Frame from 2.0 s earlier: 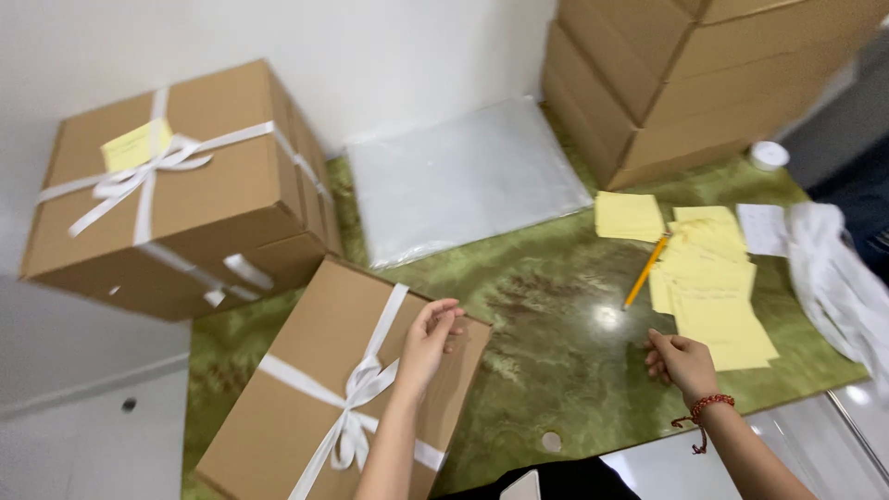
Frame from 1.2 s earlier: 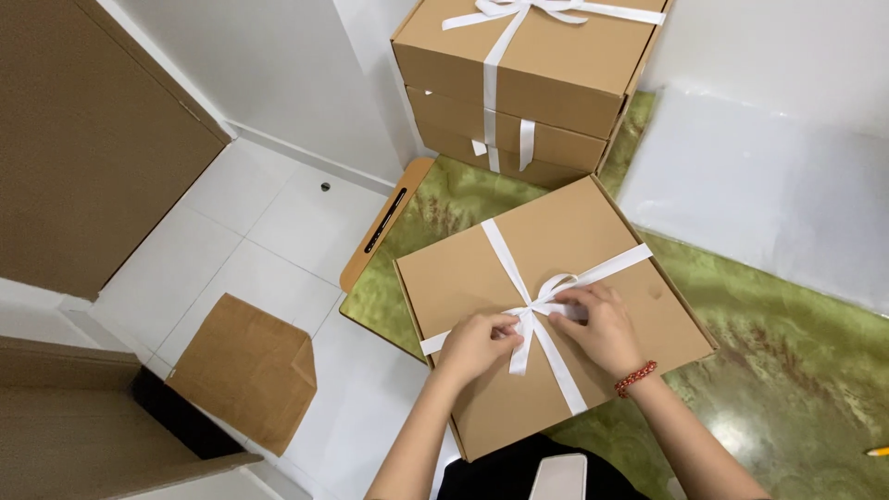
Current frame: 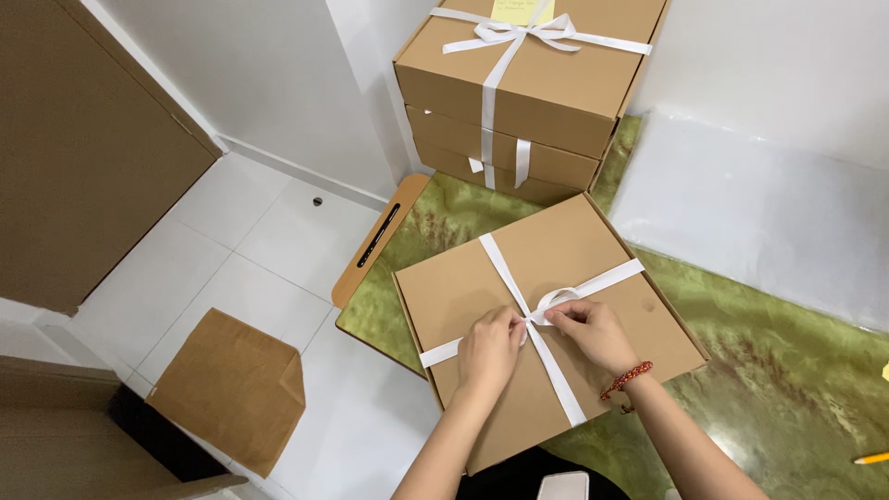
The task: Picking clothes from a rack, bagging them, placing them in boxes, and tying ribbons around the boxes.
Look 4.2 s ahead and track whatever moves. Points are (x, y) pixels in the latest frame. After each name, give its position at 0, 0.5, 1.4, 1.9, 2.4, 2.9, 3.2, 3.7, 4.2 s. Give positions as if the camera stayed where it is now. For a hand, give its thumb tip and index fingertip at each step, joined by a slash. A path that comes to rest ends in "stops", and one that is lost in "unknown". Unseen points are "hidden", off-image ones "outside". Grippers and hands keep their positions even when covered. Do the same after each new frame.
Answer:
white ribbon: (532, 319) (531, 317) (514, 328) (528, 321) (548, 312) (538, 316) (540, 316) (555, 302) (597, 275)
left hand: (520, 328)/(517, 327) (504, 321)/(488, 300) (335, 332)/(332, 318) (464, 301)/(467, 284) (535, 221)/(523, 178) (489, 188)/(482, 153) (527, 231)/(510, 217) (537, 299)/(526, 267) (597, 323)/(598, 292)
right hand: (550, 318)/(545, 317) (564, 314)/(561, 314) (644, 285)/(642, 293) (664, 309)/(680, 276) (551, 369)/(556, 370) (811, 364)/(817, 355) outside (677, 359)/(655, 383) (661, 349)/(651, 364)

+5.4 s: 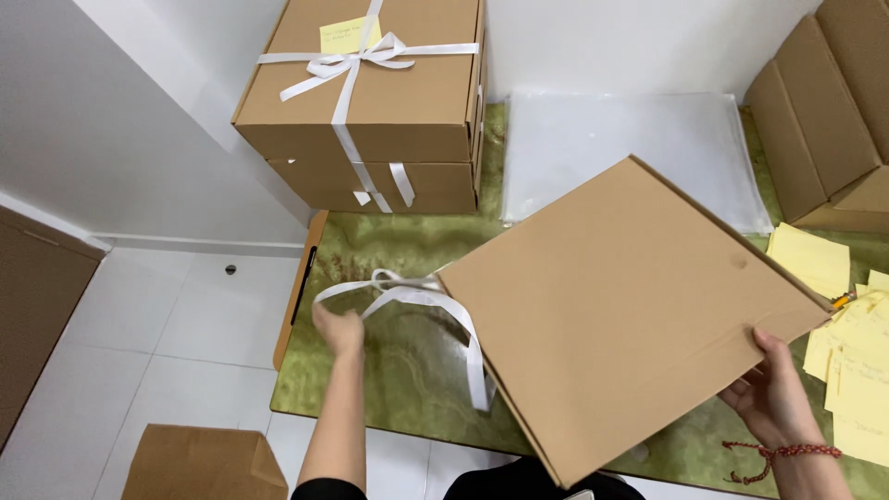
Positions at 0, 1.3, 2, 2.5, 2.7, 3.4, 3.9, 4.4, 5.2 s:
brown cardboard box: (625, 312) (563, 268) stops
white ribbon: (410, 292) (469, 464) outside outside outside outside outside outside outside
left hand: (351, 312)/(321, 303) (490, 499)/(457, 464) outside outside outside outside outside outside outside
right hand: (755, 333)/(742, 333) (678, 345)/(667, 356) outside outside outside outside outside outside outside

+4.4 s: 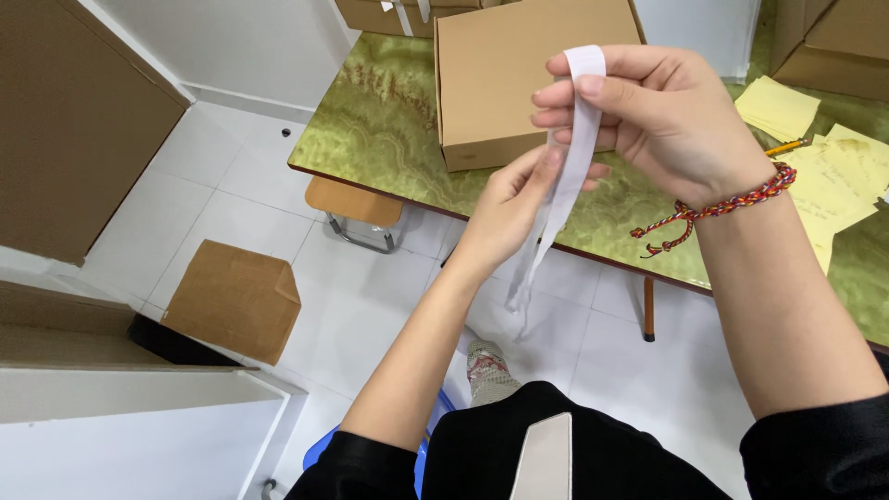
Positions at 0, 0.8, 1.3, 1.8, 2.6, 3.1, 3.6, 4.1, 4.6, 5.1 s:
white ribbon: (572, 167) (547, 227) (503, 219) (576, 244) (565, 268) (579, 231) (684, 184) (817, 170) outside outside
left hand: (556, 150)/(590, 154) (551, 128)/(589, 129) (411, 101)/(437, 88) (474, 189)/(505, 192) (620, 273)/(617, 262) (638, 180)/(640, 169) (780, 140)/(782, 139) outside outside outside
right hand: (582, 84)/(552, 72) (577, 228)/(527, 264) (585, 321)/(572, 336) (581, 242)/(554, 232) (591, 244)/(584, 251) (598, 274)/(574, 292) (649, 234)/(647, 199) (768, 225)/(733, 249) outside outside

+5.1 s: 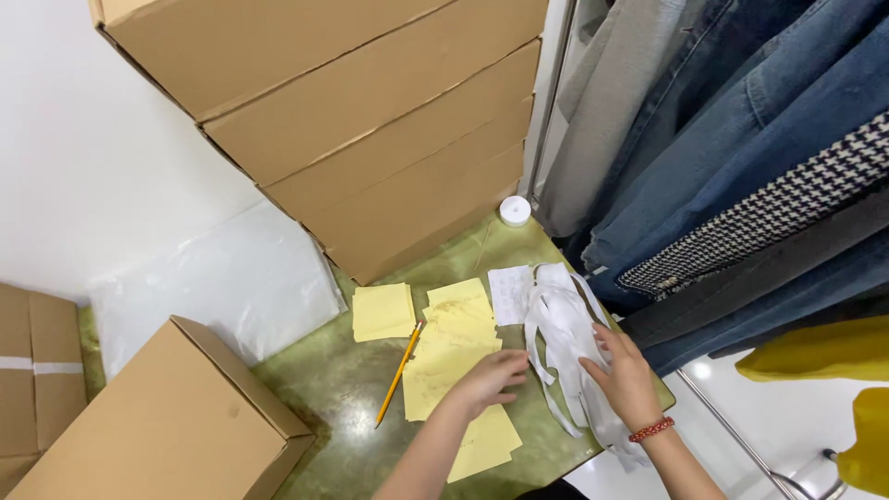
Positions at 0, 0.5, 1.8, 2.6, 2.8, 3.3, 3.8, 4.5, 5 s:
brown cardboard box: (167, 424) (167, 424) (205, 470) outside outside outside outside outside outside
left hand: (528, 355)/(526, 354) (397, 394)/(411, 382) outside outside outside outside outside outside outside
right hand: (583, 360)/(593, 325) (481, 354)/(475, 350) (324, 407)/(322, 389) (294, 423)/(295, 411) (294, 423)/(298, 415) (289, 443)/(292, 436) (253, 478)/(250, 451) outside/(201, 497) (230, 472)/(223, 466)

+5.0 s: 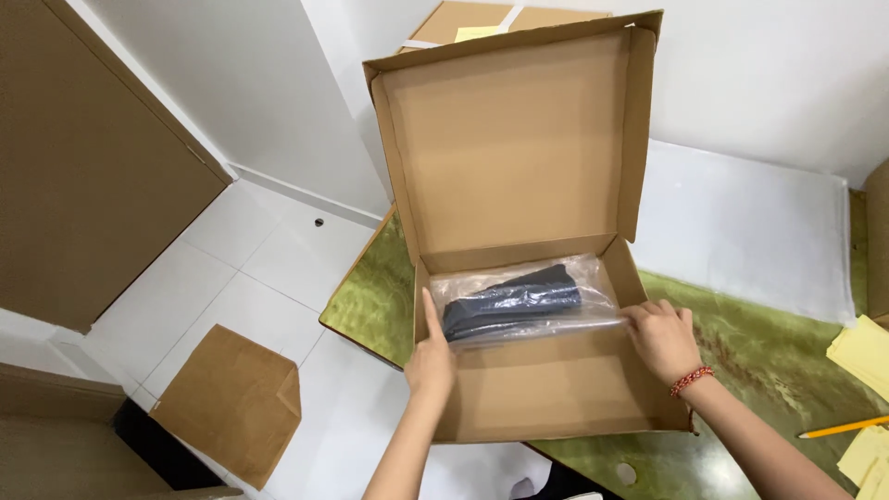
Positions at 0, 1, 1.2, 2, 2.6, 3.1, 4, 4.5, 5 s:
clear plastic bag: (528, 306) (536, 292) (541, 339) (559, 332) (609, 385) outside (608, 483) (606, 454) (596, 453)
left hand: (443, 353)/(422, 293) (404, 281)/(408, 264) (402, 288)/(414, 268) (380, 307)/(407, 295) (423, 376)/(429, 331) outside/(501, 471) outside/(476, 499) outside outside
right hand: (629, 328)/(622, 318) (675, 246)/(657, 222) (693, 265)/(668, 244) (775, 290)/(751, 271) (824, 332)/(820, 305) outside outside/(626, 457) outside (557, 493)/(556, 490)

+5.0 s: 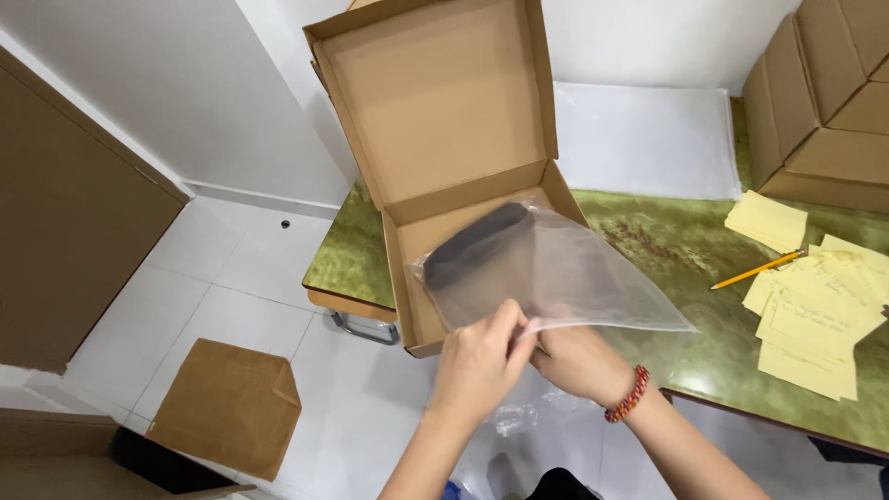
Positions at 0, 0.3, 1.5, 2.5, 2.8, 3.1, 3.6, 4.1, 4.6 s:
clear plastic bag: (542, 285) (562, 309) (563, 275) (458, 265) (460, 266) (478, 279) (486, 259) (486, 259) hidden
rolled black garment: (476, 244) (476, 244) (478, 223) (564, 265) (605, 283) (683, 324) (735, 357) outside outside
left hand: (532, 329)/(516, 333) (559, 355)/(534, 351) (410, 248)/(403, 235) (280, 283)/(287, 267) (293, 290)/(302, 270) (319, 297)/(326, 292) (482, 298)/(471, 277) outside outside
right hand: (526, 346)/(526, 344) (501, 282)/(498, 268) (475, 212)/(484, 233) (560, 236)/(563, 245) (582, 263)/(593, 253) (659, 304)/(685, 294) (734, 346)/(754, 330) outside outside

